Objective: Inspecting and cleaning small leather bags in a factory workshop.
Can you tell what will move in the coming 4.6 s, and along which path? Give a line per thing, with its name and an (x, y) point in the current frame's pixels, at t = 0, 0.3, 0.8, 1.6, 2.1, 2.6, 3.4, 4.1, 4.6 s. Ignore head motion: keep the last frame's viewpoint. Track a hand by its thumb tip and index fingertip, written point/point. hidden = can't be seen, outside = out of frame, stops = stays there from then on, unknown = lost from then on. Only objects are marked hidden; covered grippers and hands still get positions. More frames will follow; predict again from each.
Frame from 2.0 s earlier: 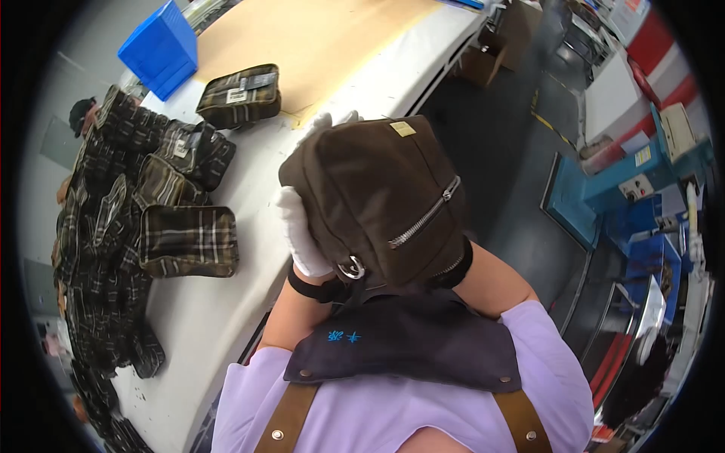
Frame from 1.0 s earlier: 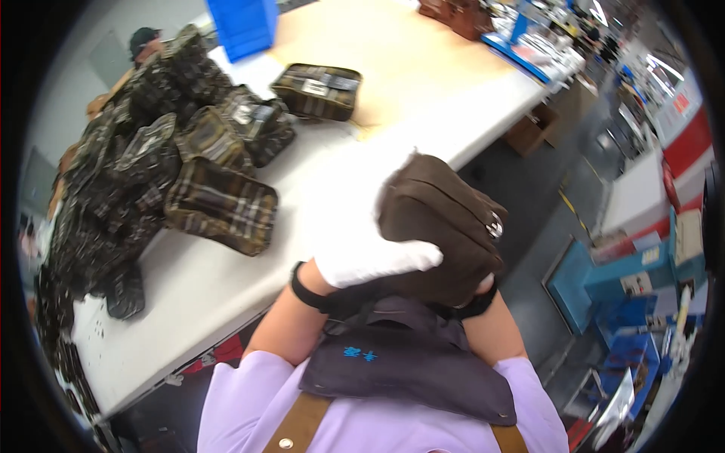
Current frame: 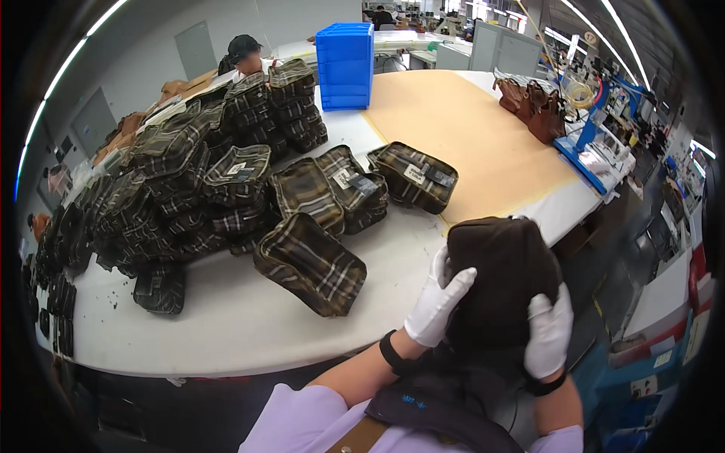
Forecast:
dark brown zippered pouch: (501, 281) (536, 178) (482, 196) hidden hidden (481, 192) stops
brown pouch with plaid lining: (416, 177) (416, 177) (416, 177) (459, 154) (480, 240) (377, 212) (493, 297) (464, 347) (506, 366)
left hand: (466, 271)/(459, 242) (435, 301)/(430, 283) (440, 334)/(441, 315) (436, 313)/(428, 286) (444, 269)/(455, 251) (371, 263)/(347, 224) (454, 333)/(462, 327) (446, 333)/(440, 301) (482, 381)/(499, 365)
right hand: (539, 295)/(544, 274) (586, 157)/(574, 150) (475, 167)/(485, 158) (494, 162)/(483, 154) (569, 217)/(554, 204) (518, 175)/(502, 170) (473, 338)/(481, 346) (451, 409)/(470, 401) (486, 381)/(545, 343)

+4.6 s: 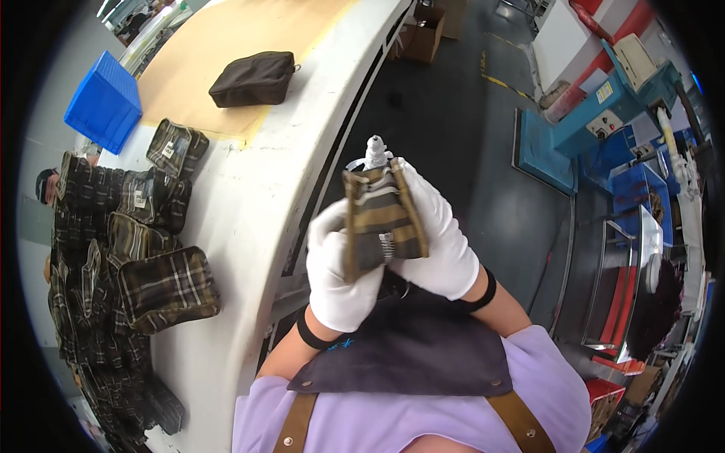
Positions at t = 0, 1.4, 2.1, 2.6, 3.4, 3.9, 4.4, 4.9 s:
brown pouch with plaid lining: (382, 221) (366, 172) (370, 168) (370, 174) (371, 174) (365, 166) (376, 166) (368, 204)
left hand: (377, 255)/(371, 228) (340, 127)/(347, 127) (352, 120)/(355, 125) (353, 128)/(360, 139) (355, 131)/(367, 136) (340, 165)/(353, 166) (351, 187)/(338, 176) (358, 228)/(348, 210)
right hand: (384, 250)/(403, 162) (368, 126)/(358, 120) (369, 129)/(359, 117) (379, 137)/(369, 122) (381, 142)/(371, 128) (387, 177)/(391, 134) (399, 170)/(401, 159) (395, 218)/(403, 169)

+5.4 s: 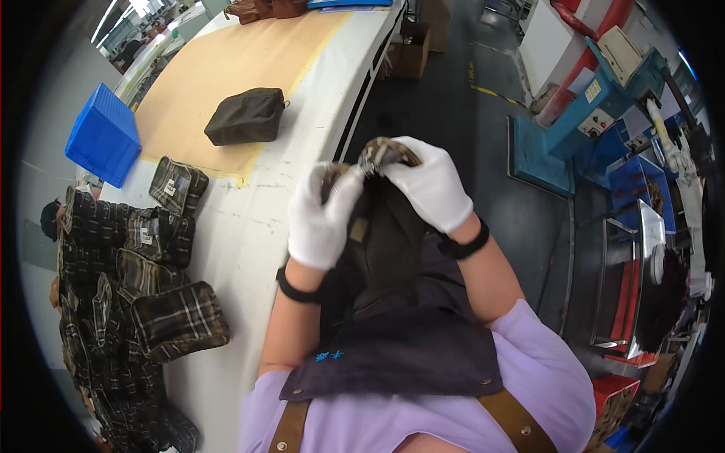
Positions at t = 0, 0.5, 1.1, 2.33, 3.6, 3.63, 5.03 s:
brown pouch with plaid lining: (379, 210) (377, 199) (374, 216) (375, 213) (366, 210) (365, 210) (362, 188)
left hand: (355, 179)/(346, 179) (340, 151)/(354, 158) (349, 162)/(359, 165) (363, 219)/(361, 218) (344, 238)/(335, 222) (345, 236)/(331, 218) (367, 206)/(355, 183)
right hand: (382, 168)/(375, 154) (374, 158)/(368, 150) (377, 176)/(366, 172) (384, 181)/(377, 173) (379, 156)/(372, 166) (379, 157)/(372, 163) (372, 148)/(366, 168)

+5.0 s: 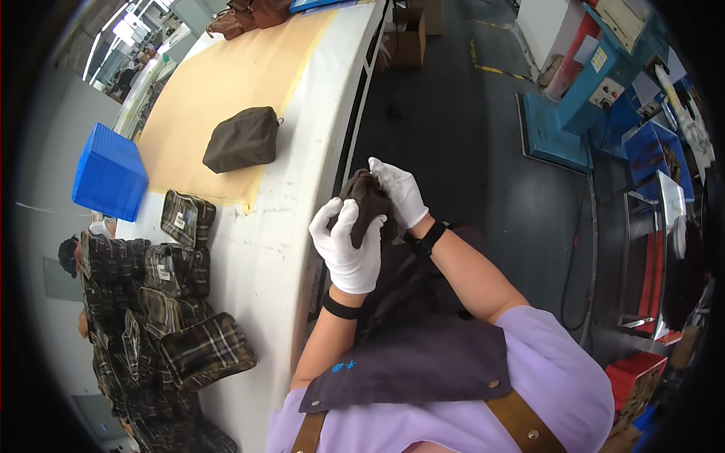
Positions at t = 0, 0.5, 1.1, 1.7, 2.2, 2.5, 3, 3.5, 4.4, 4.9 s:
brown pouch with plaid lining: (367, 204) (366, 217) (368, 212) (372, 215) (382, 232) (384, 229) (379, 230) (378, 219) (378, 216) (384, 215)
left hand: (376, 221)/(357, 204) (390, 236)/(346, 223) (396, 230)/(357, 213) (392, 229)/(352, 208) (337, 180)/(347, 176) (343, 178)/(352, 171) (341, 179)/(353, 173) (338, 181)/(344, 168) (351, 191)/(338, 185) (380, 210)/(352, 178)
right hand: (373, 160)/(370, 181) (350, 169)/(344, 180) (353, 168)/(345, 178) (351, 165)/(344, 176) (353, 157)/(353, 170) (376, 169)/(372, 168) (399, 201)/(406, 187) (403, 189)/(397, 188) (397, 183)/(391, 178) (415, 184)/(413, 179)

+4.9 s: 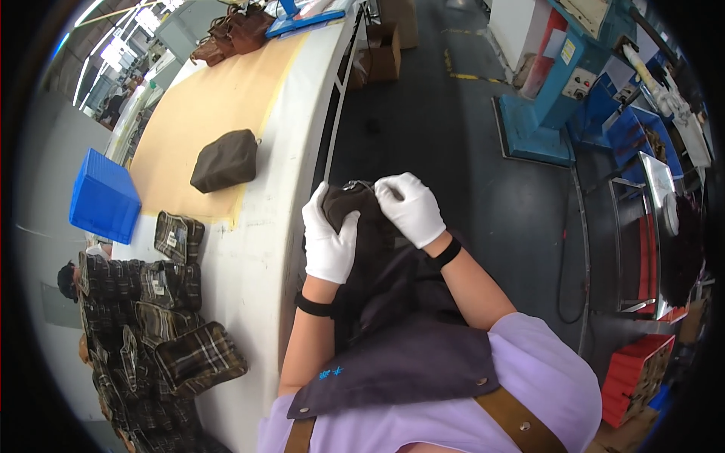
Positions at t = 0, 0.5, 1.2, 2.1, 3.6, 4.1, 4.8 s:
brown pouch with plaid lining: (356, 221) (354, 210) (361, 216) (333, 228) (335, 218) (342, 229) (345, 227)
left hand: (351, 216)/(323, 188) (354, 211)/(322, 186) (354, 216)/(323, 191) (316, 215)/(311, 193) (303, 225)/(276, 222) (339, 229)/(325, 197) (367, 264)/(322, 211)
right hand: (383, 189)/(382, 185) (373, 191)/(363, 187) (378, 174)/(362, 174) (350, 191)/(342, 185) (367, 181)/(361, 183) (327, 180)/(324, 189) (324, 181)/(322, 190)

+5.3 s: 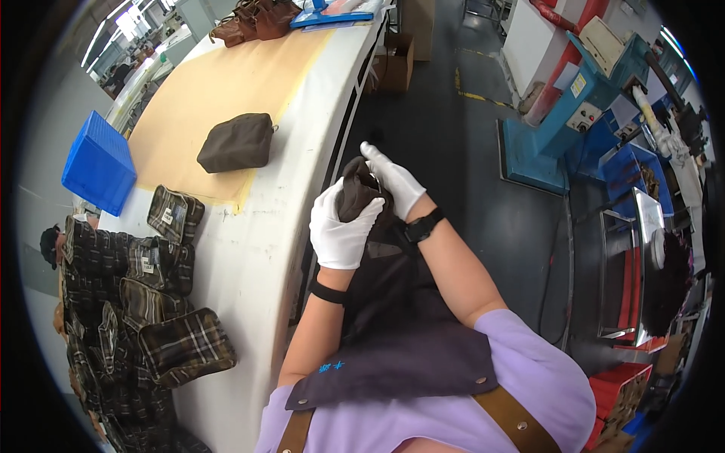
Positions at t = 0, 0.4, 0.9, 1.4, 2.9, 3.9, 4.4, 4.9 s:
brown pouch with plaid lining: (362, 195) (352, 198) (351, 199) (360, 207) (357, 201) (365, 210) stops
left hand: (376, 202)/(345, 181) (371, 209)/(337, 185) (366, 211)/(336, 187) (337, 192)/(339, 191) (360, 214)/(341, 193) (362, 226)/(345, 194) stops
right hand: (365, 152)/(353, 172) (340, 167)/(336, 169) (345, 168)/(338, 176) (362, 177)/(366, 179) (371, 180)/(362, 180) (375, 197)/(363, 196) (370, 183)/(358, 186) (377, 182)/(378, 195)

